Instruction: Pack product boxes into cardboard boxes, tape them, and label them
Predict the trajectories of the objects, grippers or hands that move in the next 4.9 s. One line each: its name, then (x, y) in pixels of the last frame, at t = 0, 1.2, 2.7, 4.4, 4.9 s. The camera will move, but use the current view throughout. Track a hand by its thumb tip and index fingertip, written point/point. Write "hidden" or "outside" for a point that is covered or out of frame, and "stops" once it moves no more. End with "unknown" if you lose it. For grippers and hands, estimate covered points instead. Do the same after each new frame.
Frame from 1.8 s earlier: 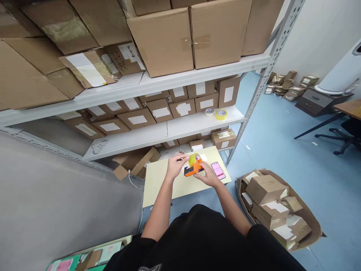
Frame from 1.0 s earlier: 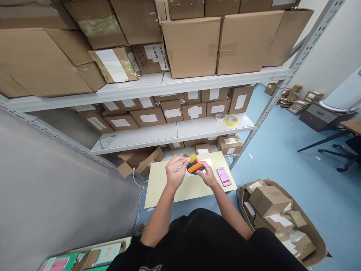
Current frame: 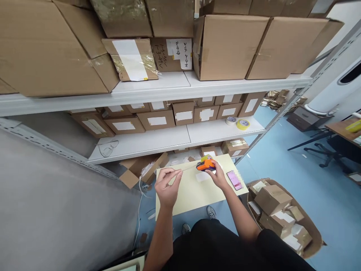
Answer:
orange and blue tape dispenser: (206, 164) (215, 131) hidden hidden hidden
left hand: (181, 173)/(181, 170) (208, 144)/(203, 139) outside outside outside
right hand: (206, 170)/(209, 163) (215, 133)/(215, 128) (150, 252)/(141, 241) unknown

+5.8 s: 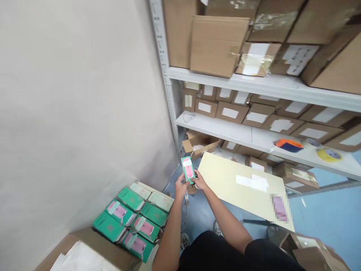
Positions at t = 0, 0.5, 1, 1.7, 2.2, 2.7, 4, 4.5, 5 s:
green and pink product box: (188, 169) (233, 177) (232, 177) (229, 161) (230, 168) (228, 169) (229, 171) stops
mint green bottle: hidden hidden hidden hidden hidden hidden (229, 171) (230, 170) (243, 158)
right hand: (192, 180)/(191, 170) (232, 185)/(232, 180) (233, 184)/(231, 184) (229, 163)/(228, 156) (231, 169)/(232, 166) (227, 170)/(229, 165) (228, 173)/(229, 171) (227, 174)/(232, 170) (247, 155)/(253, 154)

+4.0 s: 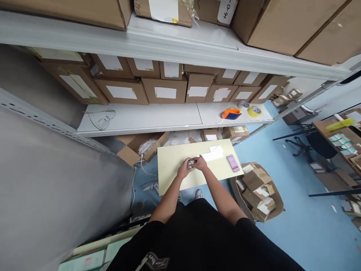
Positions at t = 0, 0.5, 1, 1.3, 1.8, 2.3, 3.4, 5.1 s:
green and pink product box: (191, 165) (191, 165) (193, 164) (191, 164) (214, 176) (214, 176) (214, 176) (200, 167)
mint green bottle: (192, 163) (192, 163) (201, 155) (207, 158) (216, 168) (227, 164) (223, 166) (196, 161)
left hand: (193, 169)/(190, 158) (193, 170)/(191, 159) (196, 170)/(191, 159) (195, 173)/(187, 157) (220, 168)/(212, 157) (232, 163)/(221, 152) (229, 163)/(209, 146) (198, 157)/(191, 149)
right hand: (192, 165)/(192, 162) (191, 169)/(194, 161) (204, 151)/(209, 146) (208, 150)/(213, 145) (218, 158)/(220, 153) (234, 180)/(226, 156) (226, 187)/(229, 159) (203, 166)/(202, 153)

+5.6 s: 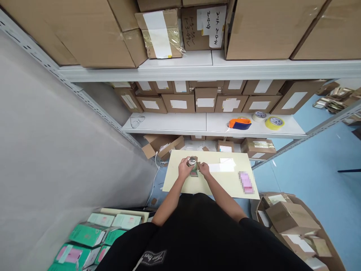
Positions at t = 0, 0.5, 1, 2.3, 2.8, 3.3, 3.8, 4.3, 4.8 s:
green and pink product box: (195, 170) (194, 169) (193, 169) (193, 168) (194, 168) (181, 159) (172, 154) stops
left hand: (192, 166)/(190, 157) (188, 165)/(188, 163) (191, 170)/(192, 163) (193, 170)/(193, 167) (194, 169)/(192, 162) (178, 159)/(176, 153) (169, 153)/(168, 147) (198, 137)/(198, 131) (203, 147)/(201, 142)

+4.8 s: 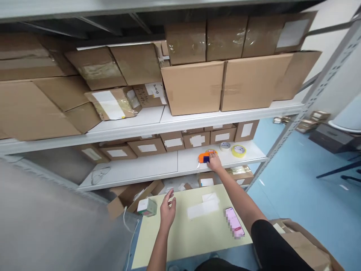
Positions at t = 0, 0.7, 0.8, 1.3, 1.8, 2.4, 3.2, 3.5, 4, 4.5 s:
orange and blue tape dispenser: (207, 157) (195, 174) (191, 182) (200, 217) (218, 232) (221, 230) (225, 240) stops
left hand: (174, 198)/(173, 190) (155, 216)/(156, 206) (150, 221)/(152, 211) (138, 233)/(140, 222) (158, 242)/(158, 230) (172, 261)/(169, 248) outside unknown
right hand: (207, 163)/(207, 154) (192, 182)/(197, 175) (188, 190)/(192, 182) (199, 233)/(201, 218) (220, 244)/(220, 233) (217, 240)/(216, 227) outside unknown

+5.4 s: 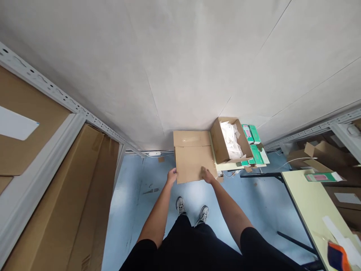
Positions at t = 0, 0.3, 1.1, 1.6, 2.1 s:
flattened cardboard box: (194, 156) (195, 152) (241, 154) (300, 174) (315, 180)
left hand: (181, 171)/(180, 168) (184, 172)/(184, 167) (218, 175)/(212, 158) (273, 174)/(271, 161) (297, 167)/(292, 160)
right hand: (200, 177)/(201, 168) (204, 171)/(205, 165) (268, 180)/(266, 167) (324, 214)/(322, 203) (329, 219)/(332, 214)

